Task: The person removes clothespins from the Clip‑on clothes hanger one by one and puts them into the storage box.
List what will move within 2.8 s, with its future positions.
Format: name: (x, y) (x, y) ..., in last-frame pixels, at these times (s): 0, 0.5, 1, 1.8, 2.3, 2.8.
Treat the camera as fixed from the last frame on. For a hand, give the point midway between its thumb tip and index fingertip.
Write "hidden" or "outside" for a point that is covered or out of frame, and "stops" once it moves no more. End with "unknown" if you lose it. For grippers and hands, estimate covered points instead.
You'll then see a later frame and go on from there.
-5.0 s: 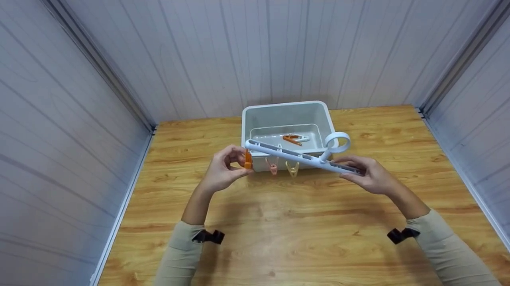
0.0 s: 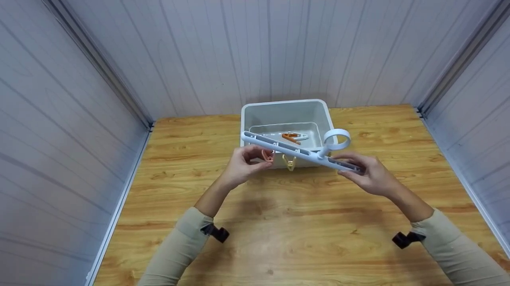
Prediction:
right hand: (334, 165) (334, 165) (334, 167) (333, 167) (326, 168) (323, 171)

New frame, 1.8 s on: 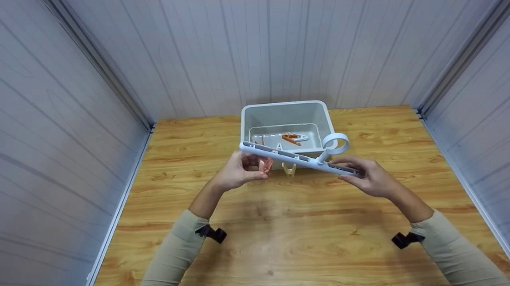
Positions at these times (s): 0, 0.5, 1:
left hand: (265, 169) (267, 161) (265, 157)
right hand: (332, 169) (325, 169) (323, 172)

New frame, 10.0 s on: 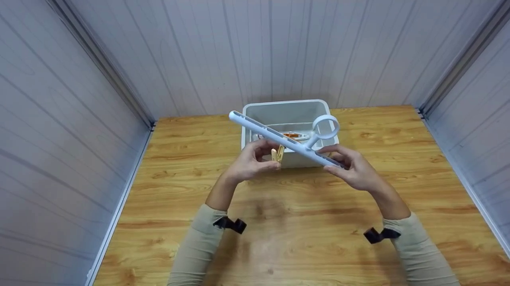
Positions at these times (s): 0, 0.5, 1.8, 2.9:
white clip-on clothes hanger: (294, 145) (292, 144) (288, 145) (307, 146)
yellow clothespin: (277, 155) (277, 152) (276, 149) (271, 133)
left hand: (279, 155) (278, 154) (275, 150) (271, 136)
right hand: (320, 159) (313, 161) (308, 168) (323, 168)

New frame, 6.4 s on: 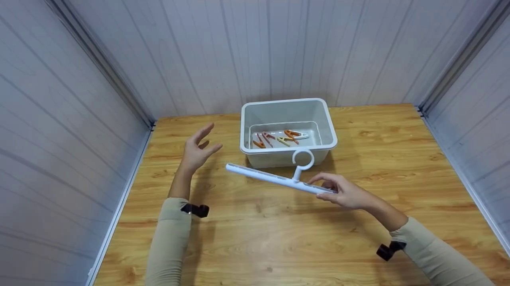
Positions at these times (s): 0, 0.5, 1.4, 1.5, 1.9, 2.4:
white clip-on clothes hanger: (285, 181) (283, 194) (282, 199) stops
left hand: (214, 132) (214, 144) (218, 159) (218, 160) (218, 166) (218, 172)
right hand: (310, 189) (307, 198) stops

